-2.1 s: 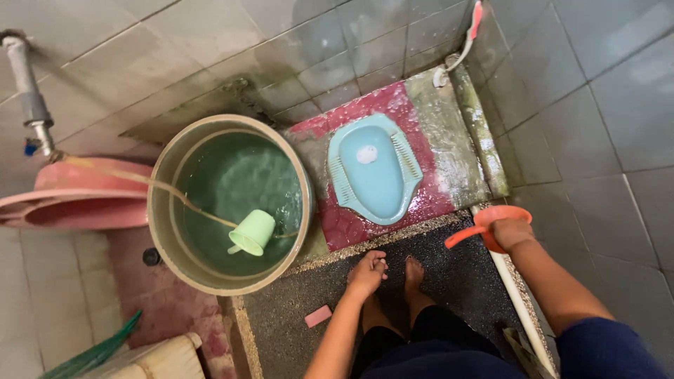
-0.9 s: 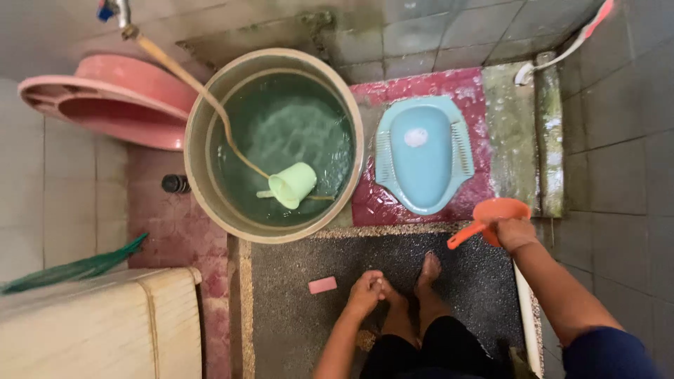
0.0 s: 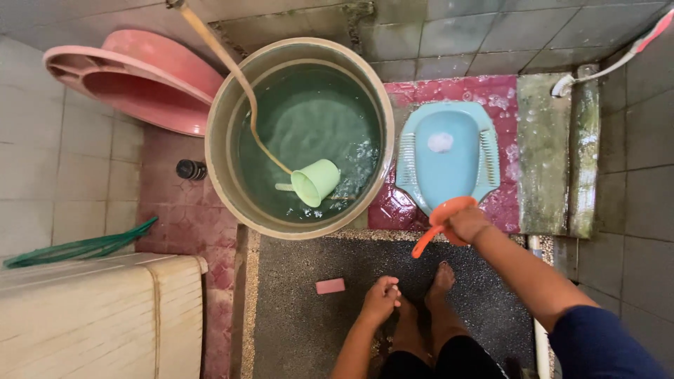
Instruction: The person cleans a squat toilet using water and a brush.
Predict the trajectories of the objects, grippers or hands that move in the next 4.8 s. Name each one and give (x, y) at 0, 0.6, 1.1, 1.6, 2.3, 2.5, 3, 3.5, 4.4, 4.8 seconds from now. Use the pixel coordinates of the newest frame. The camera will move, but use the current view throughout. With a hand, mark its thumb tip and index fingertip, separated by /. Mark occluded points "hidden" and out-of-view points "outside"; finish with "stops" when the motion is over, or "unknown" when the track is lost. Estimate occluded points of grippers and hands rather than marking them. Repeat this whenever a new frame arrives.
orange plastic water dipper: (451, 218) (437, 223) (455, 208) (374, 249) (300, 247) (308, 244) (352, 278) (373, 361) (372, 326) (419, 337)
light green plastic water dipper: (315, 182) (315, 182) (315, 182) (315, 182) (319, 159) (322, 158) (311, 246) (348, 351) (281, 215) (281, 215)
left hand: (395, 287)/(397, 280) (399, 281)/(400, 275) (400, 279)/(402, 273) (375, 264)/(390, 277) (298, 268)/(310, 276) (308, 263)/(320, 270) (349, 285)/(358, 294) (381, 330)/(387, 338) (376, 368)/(370, 355) outside/(404, 375)
right hand: (442, 223)/(440, 224) (434, 215)/(430, 216) (469, 193)/(459, 194) (390, 267)/(385, 265) (335, 167)/(348, 158) (347, 167)/(357, 167) (344, 254)/(344, 248) (351, 317)/(336, 319) (404, 292)/(393, 293) (425, 297)/(415, 296)

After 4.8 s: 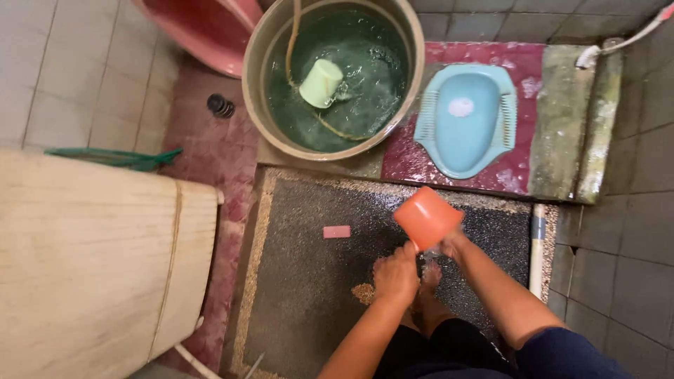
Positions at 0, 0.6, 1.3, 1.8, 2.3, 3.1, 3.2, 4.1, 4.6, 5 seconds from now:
orange plastic water dipper: (428, 219) (477, 231) (303, 184) (253, 81) (258, 36) (204, 39) (182, 54) (151, 214) (135, 210) outside
left hand: (408, 261)/(409, 251) (438, 274)/(442, 243) (314, 213)/(315, 213) (279, 121)/(282, 119) (280, 77)/(282, 80) (227, 77)/(243, 78) (208, 91)/(226, 89) (204, 250)/(208, 244) (215, 226)/(213, 219) (186, 211)/(185, 205)
right hand: (433, 214)/(424, 216) (491, 232)/(491, 224) (357, 218)/(350, 206) outside outside outside unknown

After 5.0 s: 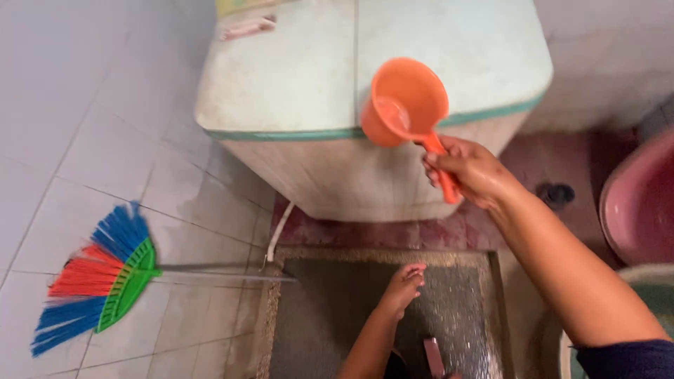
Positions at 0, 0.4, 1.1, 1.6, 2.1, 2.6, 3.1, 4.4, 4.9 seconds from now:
orange plastic water dipper: (404, 103) (331, 20) (298, 31) (298, 31) hidden hidden hidden hidden hidden
left hand: (421, 274)/(424, 266) (382, 207)/(385, 202) (395, 207)/(398, 206) (446, 262)/(450, 261) (463, 361)/(462, 367) outside outside unknown
right hand: (428, 162)/(419, 155) (332, 55)/(329, 52) (361, 85)/(369, 72) (530, 269)/(533, 262) outside outside outside outside outside

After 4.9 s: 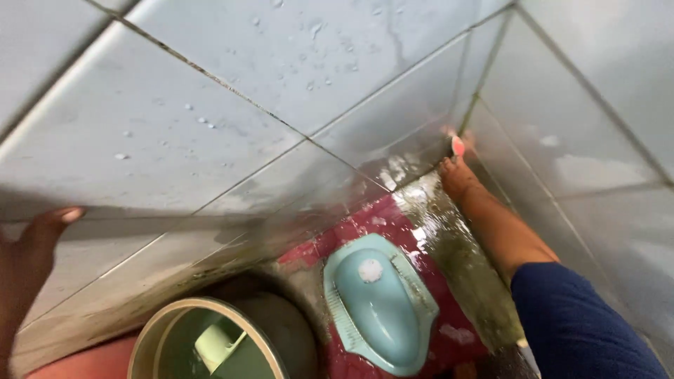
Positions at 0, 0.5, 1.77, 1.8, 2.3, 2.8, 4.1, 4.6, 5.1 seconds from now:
white toilet brush with pink grip: (457, 149) (456, 176) (448, 161) (450, 161) (453, 161) (446, 161) (335, 197) (361, 183) (356, 141)
right hand: (450, 189)/(443, 171) (459, 202)/(465, 192) (439, 158)/(431, 164) (439, 156)/(433, 164) (439, 173)/(428, 173) (433, 182)/(420, 184) (318, 315)/(323, 299) (366, 287)/(374, 259) (419, 244)/(414, 203)

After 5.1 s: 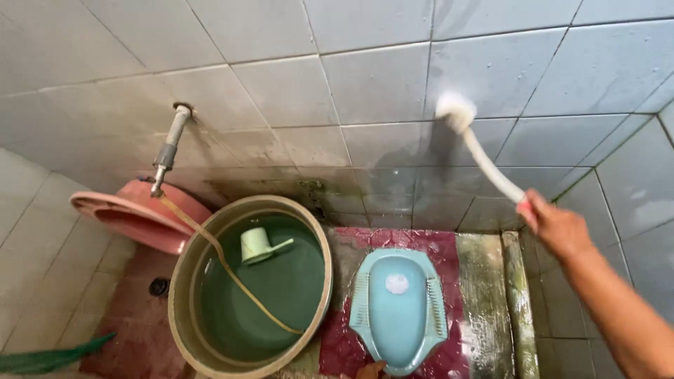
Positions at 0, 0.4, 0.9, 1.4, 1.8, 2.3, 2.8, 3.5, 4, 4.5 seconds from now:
white toilet brush with pink grip: (485, 162) (448, 161) (387, 205) (404, 221) (421, 211) (383, 206) (361, 199) (351, 198) (335, 194) (339, 198)
left hand: (391, 378)/(388, 362) (402, 367)/(395, 354) (348, 308)/(354, 283) (341, 311)/(354, 285) (339, 307)/(344, 279) stops
right hand: (518, 212)/(525, 193) (496, 192)/(493, 173) (422, 216)/(424, 209) (433, 233)/(432, 225) (440, 224)/(449, 223) (408, 216)/(413, 210) (386, 205)/(392, 199) (384, 203)/(384, 194) (368, 204)/(374, 196) (371, 212)/(375, 203)

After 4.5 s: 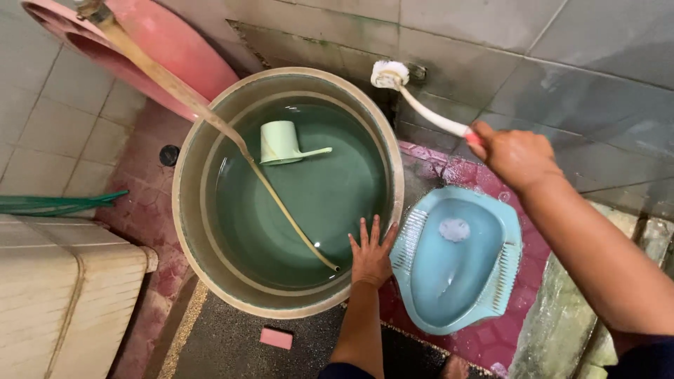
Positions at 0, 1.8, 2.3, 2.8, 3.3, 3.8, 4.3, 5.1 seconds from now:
white toilet brush with pink grip: (427, 112) (596, 178) (614, 172) (600, 158) (556, 135) (574, 131) (540, 134) (550, 114)
left hand: (383, 257)/(394, 221) (387, 251)/(395, 214) (388, 241)/(397, 206) (384, 235)/(394, 198) (381, 229)/(391, 195) (385, 229)/(394, 196) stops
right hand: (476, 147)/(485, 132) (654, 210)/(643, 214) (659, 197)/(649, 217) (639, 200)/(654, 198) (577, 181)/(594, 182) (571, 179)/(579, 177) (550, 184)/(564, 174) (559, 166)/(576, 163)

